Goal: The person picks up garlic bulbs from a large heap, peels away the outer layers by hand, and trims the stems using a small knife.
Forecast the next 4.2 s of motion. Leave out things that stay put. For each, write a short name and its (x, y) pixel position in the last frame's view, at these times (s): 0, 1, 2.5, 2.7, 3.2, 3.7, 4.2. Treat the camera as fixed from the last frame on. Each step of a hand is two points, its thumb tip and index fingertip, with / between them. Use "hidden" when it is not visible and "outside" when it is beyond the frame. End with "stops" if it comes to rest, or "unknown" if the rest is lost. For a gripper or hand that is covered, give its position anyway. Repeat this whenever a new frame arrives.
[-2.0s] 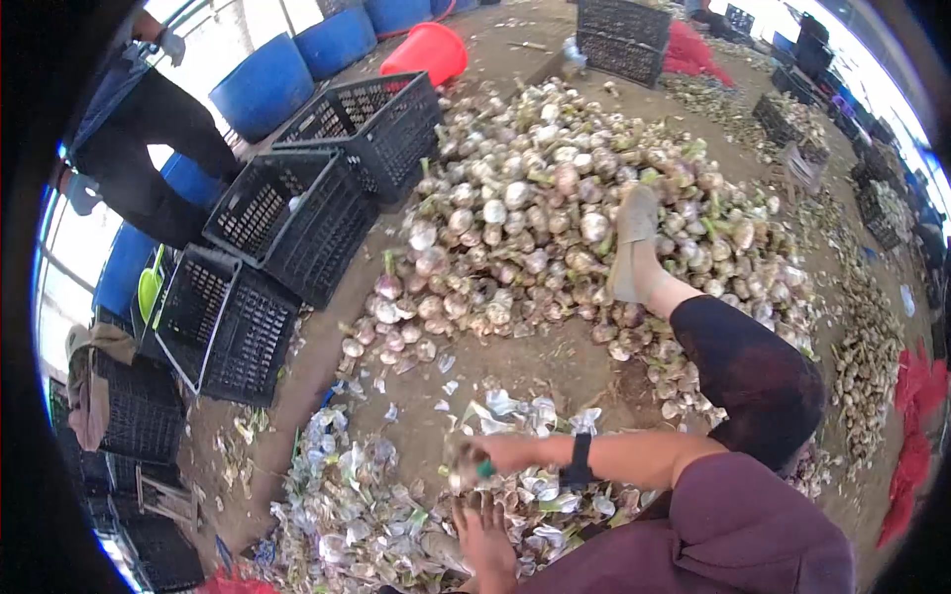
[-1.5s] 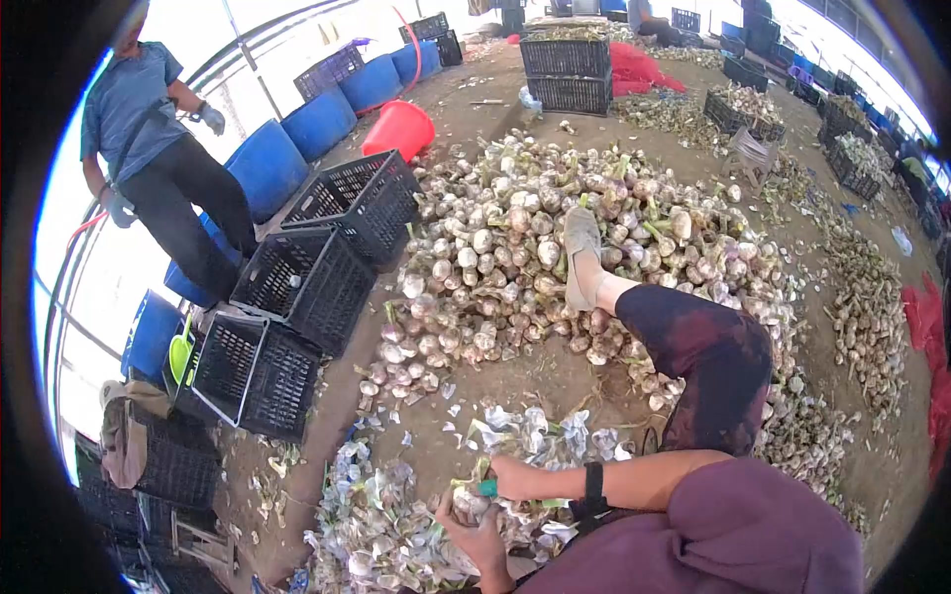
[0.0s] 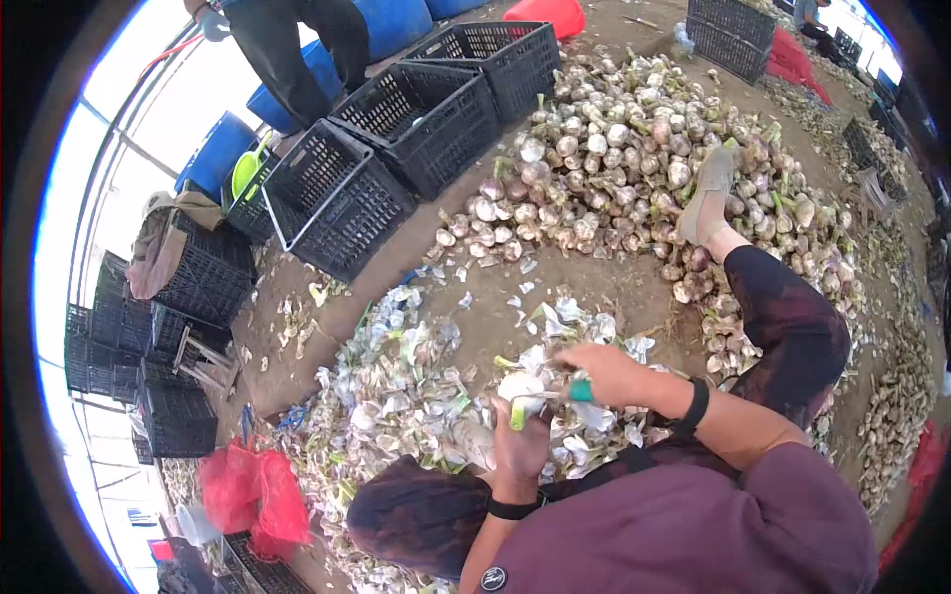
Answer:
small knife with green handle: (574, 392) (563, 399) (603, 344) (565, 134) (513, 256) (512, 281) (571, 363)
garlic bulb with green stem: (522, 392) (525, 395) (589, 358) (529, 142) hidden hidden hidden
garlic bulb with pale stem: hidden hidden hidden hidden hidden (508, 282) (539, 376)
left hand: (489, 396)/(525, 380) (516, 402)/(529, 384) (540, 406)/(538, 386) (569, 408)/(567, 390) (566, 386)/(560, 374) (560, 382)/(556, 372) (558, 385)/(528, 363)
right hand: (567, 393)/(555, 365) (564, 393)/(556, 384) (586, 344)/(578, 345) (545, 134)/(531, 147) (517, 252)/(505, 239) (514, 275)/(510, 268) (548, 358)/(553, 359)

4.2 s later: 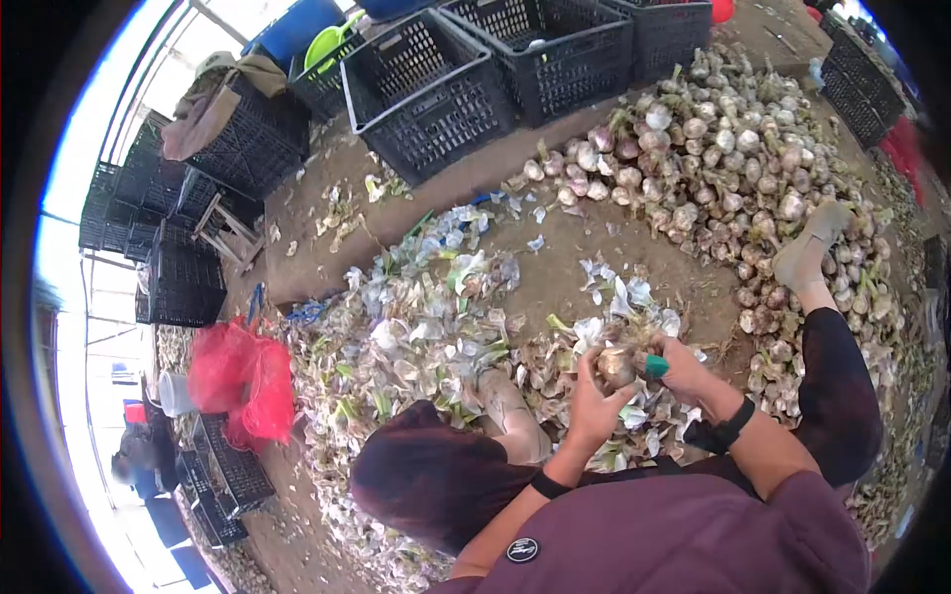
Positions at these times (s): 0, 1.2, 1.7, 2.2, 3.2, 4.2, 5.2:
small knife with green handle: (652, 365) (672, 402) (672, 421) (731, 335) (657, 376) (631, 428) hidden
garlic bulb with pale stem: (615, 367) (642, 399) (638, 388) (627, 406) (629, 430) (602, 408) (573, 380)
left hand: (633, 385)/(607, 348) (657, 432)/(635, 377) (609, 389)/(628, 377) (597, 395)/(623, 389) (624, 426)/(623, 400) (616, 426)/(587, 389) (591, 385)/(580, 365)
right hand: (633, 353)/(633, 353) (667, 396)/(672, 359) (672, 411)/(665, 388) (729, 322)/(732, 319) (660, 365)/(659, 353) (635, 420)/(639, 414) (640, 430)/(643, 416)

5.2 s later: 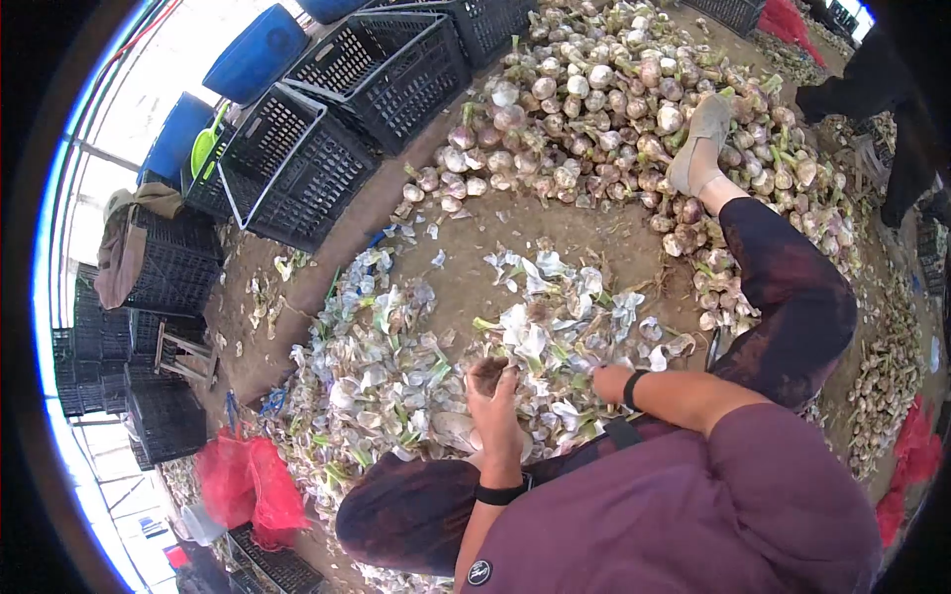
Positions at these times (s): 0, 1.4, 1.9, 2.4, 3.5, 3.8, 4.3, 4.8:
small knife with green handle: hidden (571, 378) (640, 474) (790, 381) (724, 336) (709, 327) (710, 323) (710, 319)
garlic bulb with pale stem: (489, 374) (524, 366) (464, 427) (531, 433) (549, 346) (505, 371) (468, 388) (480, 384)
left hand: (507, 373)/(491, 358) (542, 398)/(515, 351) (519, 457)/(504, 420) (543, 474)/(541, 450) (549, 382)/(558, 363) (505, 397)/(517, 385) (469, 414)/(479, 407) (481, 408)/(490, 399)
right hand: (604, 391)/(603, 377) (554, 374)/(538, 353) (637, 469)/(625, 451) (795, 390)/(796, 375) (706, 340)/(700, 327) (712, 331)/(707, 321) (709, 329)/(699, 317) (713, 325)/(711, 312)

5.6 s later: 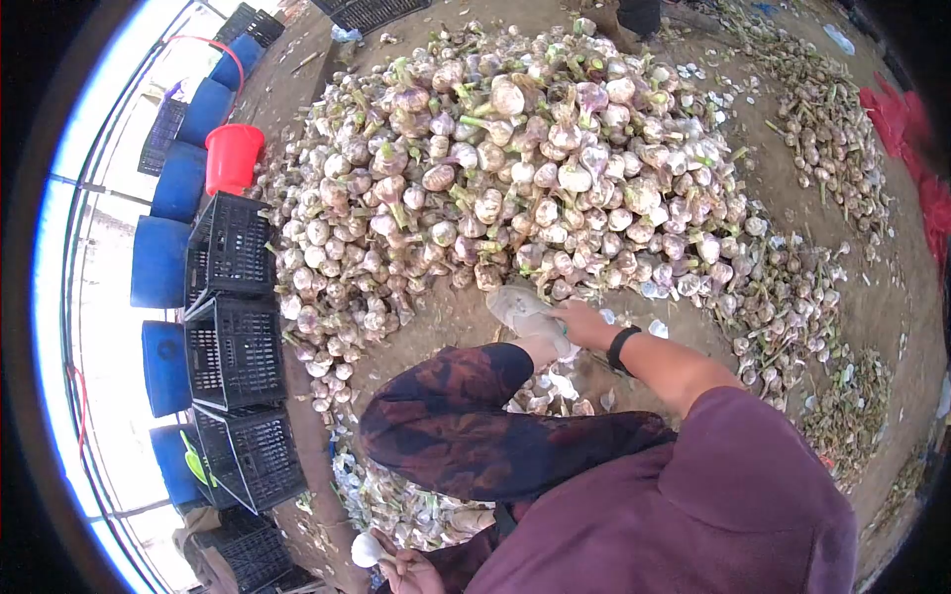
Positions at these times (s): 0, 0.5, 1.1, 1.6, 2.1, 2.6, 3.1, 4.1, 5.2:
small knife with green handle: (559, 325) hidden hidden (509, 272) hidden hidden hidden hidden (280, 439)
garlic bulb with pale stem: (367, 549) (367, 554) (366, 586) outside outside outside outside outside (268, 444)
left hand: (377, 563)/(381, 553) (378, 568)/(377, 551) outside/(368, 571) outside outside outside outside outside (248, 461)/(261, 441)
right hand: (570, 329)/(553, 320) (574, 333)/(557, 324) (571, 334)/(559, 324) (511, 275)/(495, 274) (627, 249)/(619, 250) (602, 289)/(592, 288) (618, 280)/(608, 284) (595, 298)/(578, 306) (277, 451)/(273, 441)

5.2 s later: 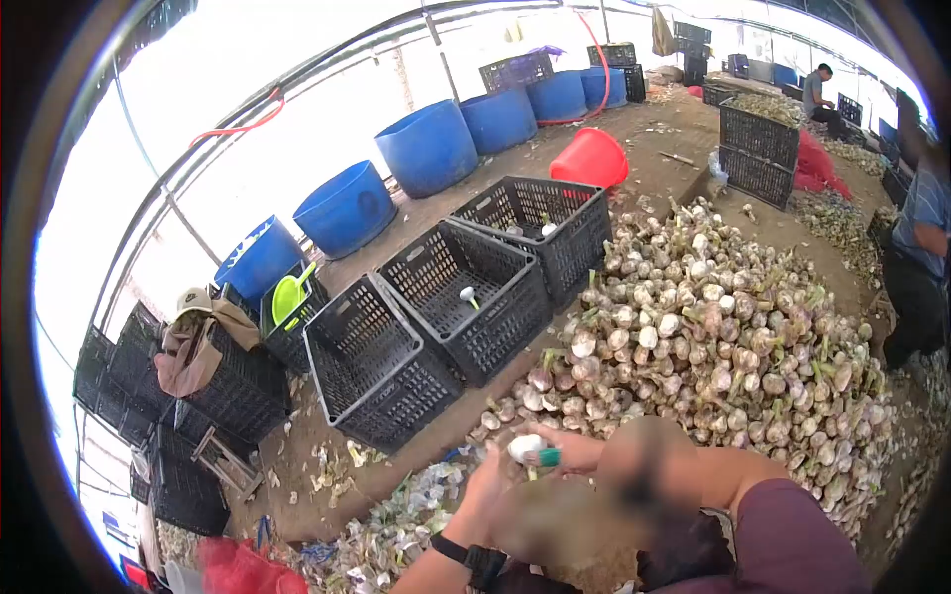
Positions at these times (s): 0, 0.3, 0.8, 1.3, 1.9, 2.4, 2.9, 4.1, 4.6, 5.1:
small knife with green handle: (547, 457) (564, 350) (609, 449) (576, 416) (529, 452) (522, 469) (490, 501) (492, 475) (491, 472) (499, 475)
garlic bulb with pale stem: (526, 448) (543, 355) hidden hidden hidden hidden hidden hidden hidden hidden
large garlic bulb with green stem: hidden hidden hidden (565, 416) (501, 463) (499, 475) (458, 508) (466, 475) (467, 472) (476, 480)
left hand: (487, 439)/(513, 434) (489, 484)/(488, 454) (455, 461)/(463, 455) (509, 467)/(501, 453) (514, 478)/(487, 447) (514, 489)/(482, 462) (455, 516)/(455, 497) (454, 478)/(467, 469) (457, 475)/(467, 464) (472, 484)/(468, 471)
right hand: (535, 465)/(525, 448) (552, 343)/(537, 350) (609, 440)/(595, 437) (569, 414)/(576, 423) (509, 444)/(509, 444) (506, 465)/(500, 466) (480, 498)/(469, 482) (492, 472)/(483, 463) (489, 469)/(484, 461) (497, 467)/(495, 459)

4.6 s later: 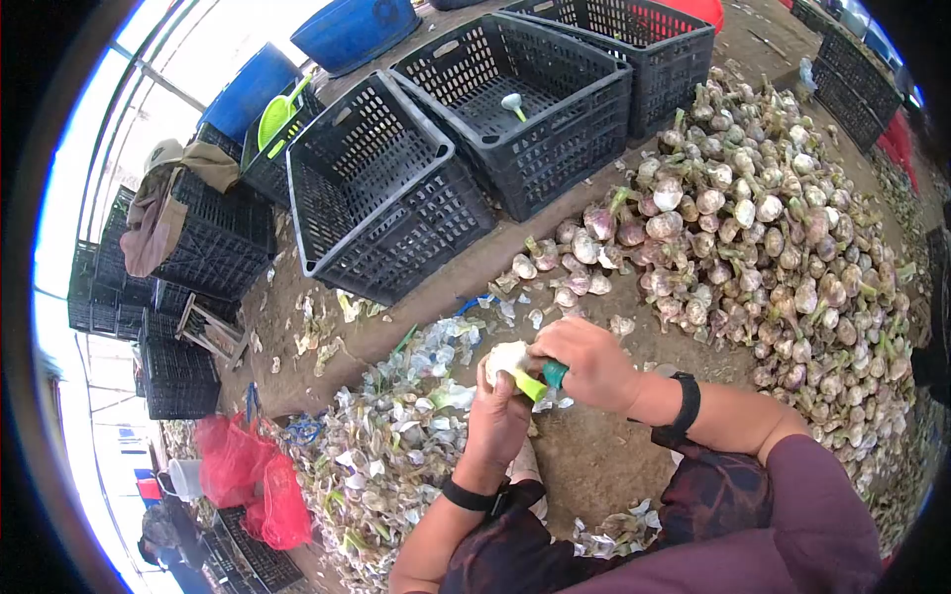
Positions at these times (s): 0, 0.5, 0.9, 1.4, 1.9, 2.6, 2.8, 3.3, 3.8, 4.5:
small knife with green handle: (551, 373) (565, 378) (571, 389) (578, 362) (562, 396) (580, 375) (575, 383) (564, 402) (591, 389) (586, 362)
large garlic bulb with green stem: (510, 364) (523, 378) (527, 380) (534, 398) (521, 381) (538, 379) (535, 381) (530, 392) (541, 392) (538, 385)
left hand: (496, 371)/(509, 347) (520, 388)/(508, 359) (529, 392)/(514, 363) (520, 397)/(526, 375) (518, 388)/(523, 365) (532, 383)/(525, 359) (541, 386)/(526, 360) (554, 412)/(532, 372) (554, 417)/(523, 357) (529, 399)/(517, 357)
right hand: (548, 366)/(543, 352) (561, 364)/(562, 351) (565, 385)/(561, 369) (574, 355)/(570, 342) (563, 383)/(552, 370) (567, 371)/(556, 346) (566, 377)/(554, 361) (567, 389)/(561, 380) (598, 378)/(581, 371) (573, 362)/(572, 351)

